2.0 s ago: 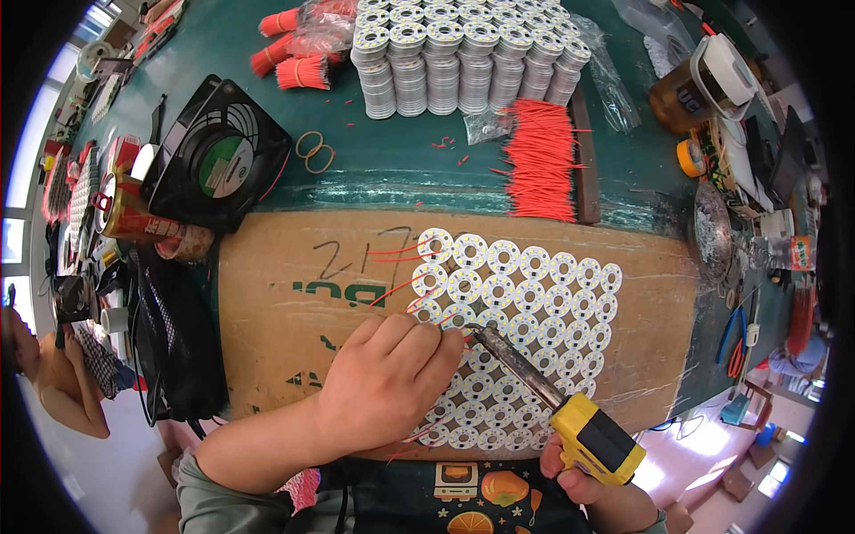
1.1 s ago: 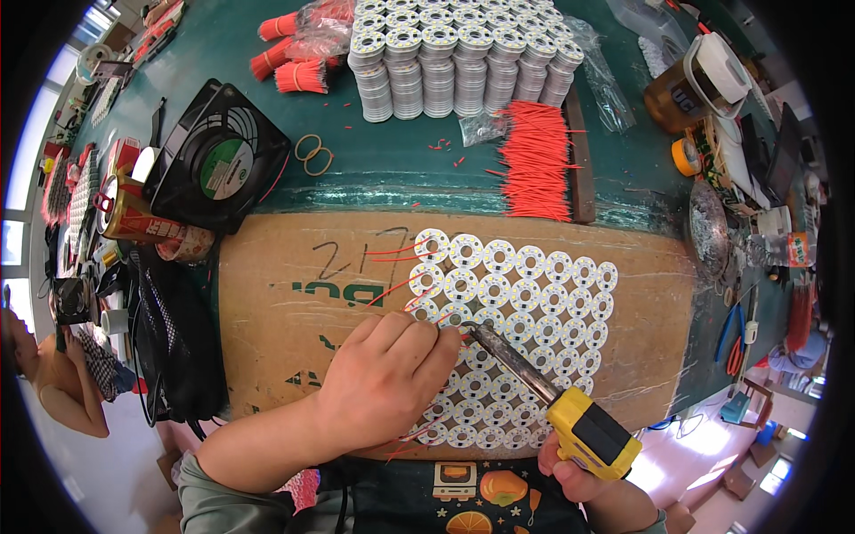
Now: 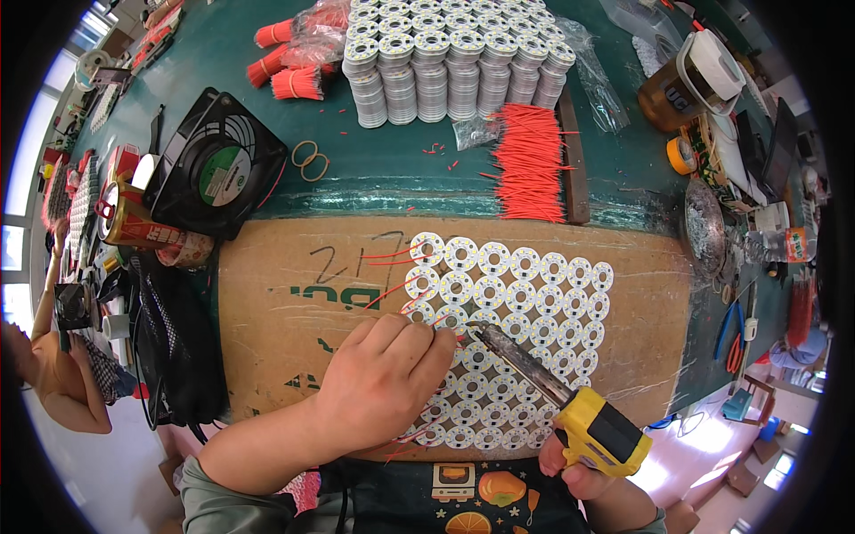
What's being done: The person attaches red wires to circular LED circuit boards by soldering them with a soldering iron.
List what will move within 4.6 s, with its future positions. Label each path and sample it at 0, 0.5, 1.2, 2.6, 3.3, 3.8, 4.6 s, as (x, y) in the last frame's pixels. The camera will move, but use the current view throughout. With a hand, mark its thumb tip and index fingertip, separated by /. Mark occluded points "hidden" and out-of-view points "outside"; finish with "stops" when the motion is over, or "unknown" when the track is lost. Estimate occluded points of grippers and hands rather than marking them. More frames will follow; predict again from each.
yellow soldering gun: (580, 413) (588, 383) (564, 373) (570, 359) (566, 356) (614, 344) (576, 328)
small bunch of red wires: (458, 339) (453, 300) (453, 290) (452, 291) (452, 290) (454, 288) (447, 290)
left hand: (429, 365)/(446, 334) (421, 322)/(438, 301) (421, 318)/(443, 293) (423, 318)/(444, 289) (421, 317)/(443, 291) (426, 315)/(445, 291) (426, 303)/(436, 289)
right hand: (555, 471)/(554, 463) (560, 470)/(555, 399) (539, 444)/(542, 422) (554, 433)/(545, 385) (548, 435)/(544, 375) (606, 419)/(577, 358) (590, 382)/(601, 323)

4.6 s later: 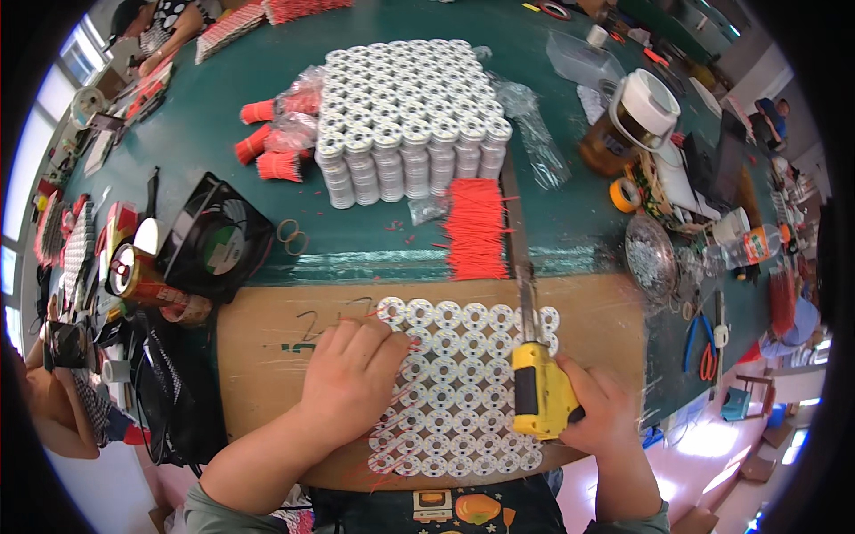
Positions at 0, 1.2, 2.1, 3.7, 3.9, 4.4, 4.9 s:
yellow soldering gun: (534, 366) (547, 416) (536, 410) (534, 405) (533, 406) (553, 395) (524, 373)
small bunch of red wires: (413, 343) (422, 360) (422, 360) (422, 358) (423, 358) (422, 357) (414, 313)
left hand: (396, 355)/(402, 342) (396, 374)/(410, 357) (402, 373)/(415, 357) (404, 372)/(414, 356) (403, 372)/(414, 356) (404, 366)/(411, 351) (400, 326)/(407, 314)
right hand: (555, 412)/(555, 359) (531, 477)/(534, 465) (520, 475)/(517, 431) (520, 469)/(521, 418) (521, 469)/(521, 419) (540, 469)/(531, 426) (512, 447)/(519, 427)

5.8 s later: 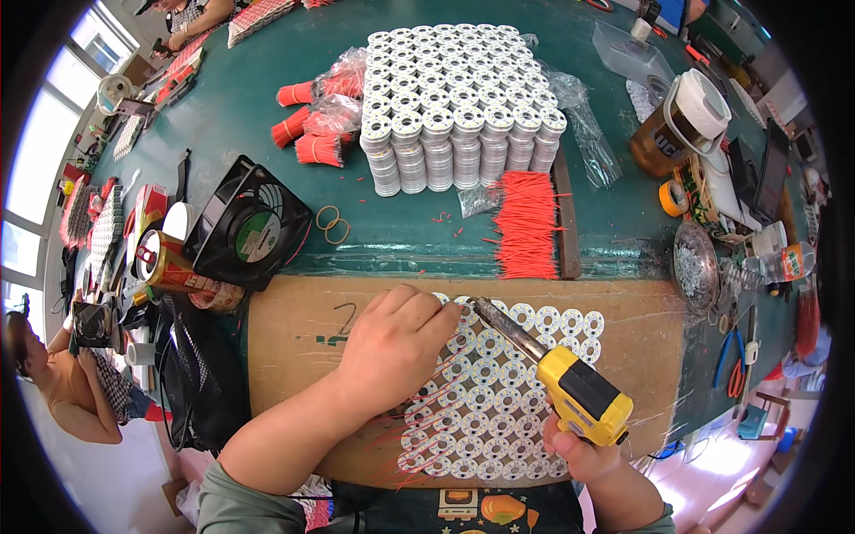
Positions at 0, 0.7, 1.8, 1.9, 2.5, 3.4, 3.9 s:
yellow soldering gun: (561, 372) (561, 371) (587, 359) (590, 351) (583, 345) (572, 369) (568, 387)
small bunch of red wires: (460, 310) (461, 309) (478, 309) (479, 305) (480, 299) (416, 319) (466, 315)
left hand: (434, 330)/(455, 310) (434, 330)/(454, 310) (450, 336)/(464, 307) (458, 332)/(467, 305) (461, 328)/(465, 309) (399, 340)/(411, 325) (452, 331)/(461, 322)
right hand: (546, 441)/(549, 420) (548, 440)/(548, 397) (568, 421)/(569, 398) (575, 414)/(575, 391) (568, 402)/(566, 391) (551, 435)/(558, 382) (546, 454)/(552, 426)

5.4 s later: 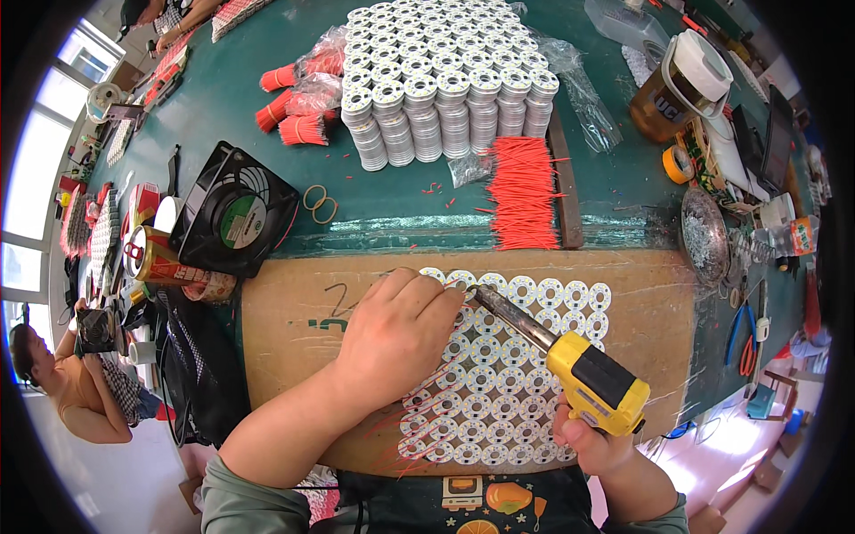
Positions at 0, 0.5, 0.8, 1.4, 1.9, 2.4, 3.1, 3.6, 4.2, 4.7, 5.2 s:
yellow soldering gun: (573, 360) (576, 356) (577, 354) (610, 356) (592, 354) stops
small bunch of red wires: (465, 295) (465, 295) (465, 295) (460, 297) (486, 288) stops
right hand: (558, 431)/(561, 384) (562, 427)/(566, 371) (564, 426)/(568, 370) (597, 430)/(584, 367) (577, 433)/(578, 374) (572, 428)/(576, 375) (576, 420)/(572, 382) (573, 421)/(574, 378) (574, 423)/(572, 382) (576, 418)/(576, 375) (575, 419)/(576, 373)

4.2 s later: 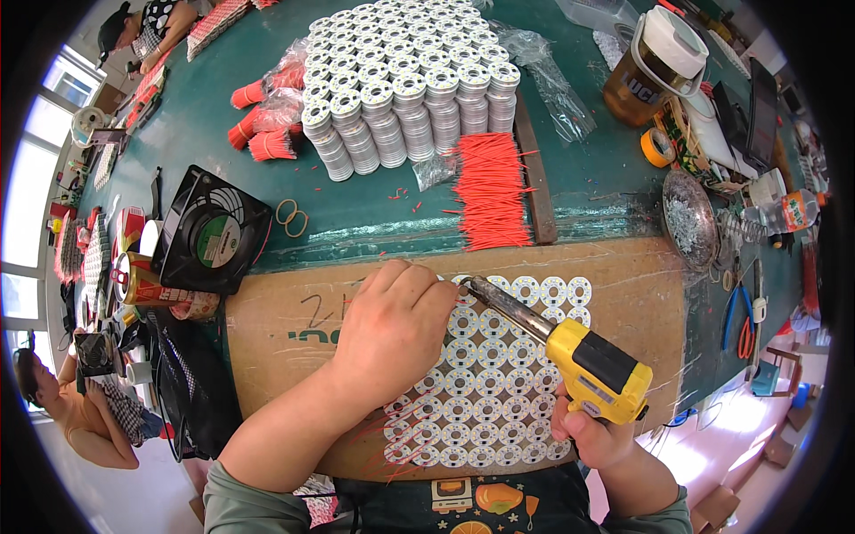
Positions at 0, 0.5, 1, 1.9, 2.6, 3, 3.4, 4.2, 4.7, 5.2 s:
yellow soldering gun: (570, 347) (573, 346) (572, 346) (592, 356) (577, 373) (578, 368) (578, 364) (571, 369) stops
right hand: (561, 421)/(559, 380) (563, 417)/(561, 372) (563, 417)/(561, 370) (574, 436)/(569, 368) (559, 439)/(560, 416) (560, 442)/(560, 394) (562, 439)/(560, 393) (556, 437)/(559, 403) (553, 437)/(560, 417) (548, 440)/(558, 417)

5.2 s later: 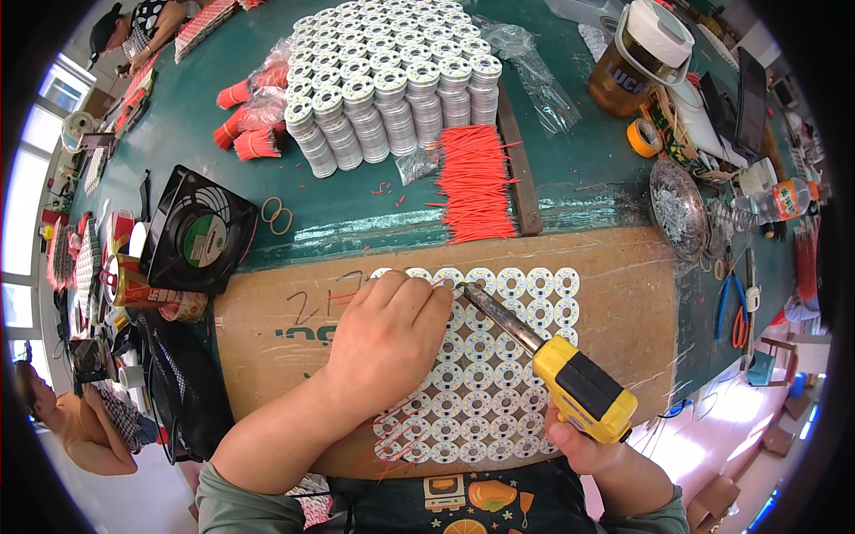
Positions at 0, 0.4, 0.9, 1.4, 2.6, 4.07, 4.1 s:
yellow soldering gun: (558, 364) (558, 366) (556, 366) (578, 362) (624, 328) stops
small bunch of red wires: hidden hidden hidden hidden (477, 183) (392, 197) (391, 198)
right hand: (541, 434)/(551, 410) (537, 435)/(549, 406) (537, 434)/(548, 402) (556, 436)/(554, 389) (595, 400)/(592, 340) stops

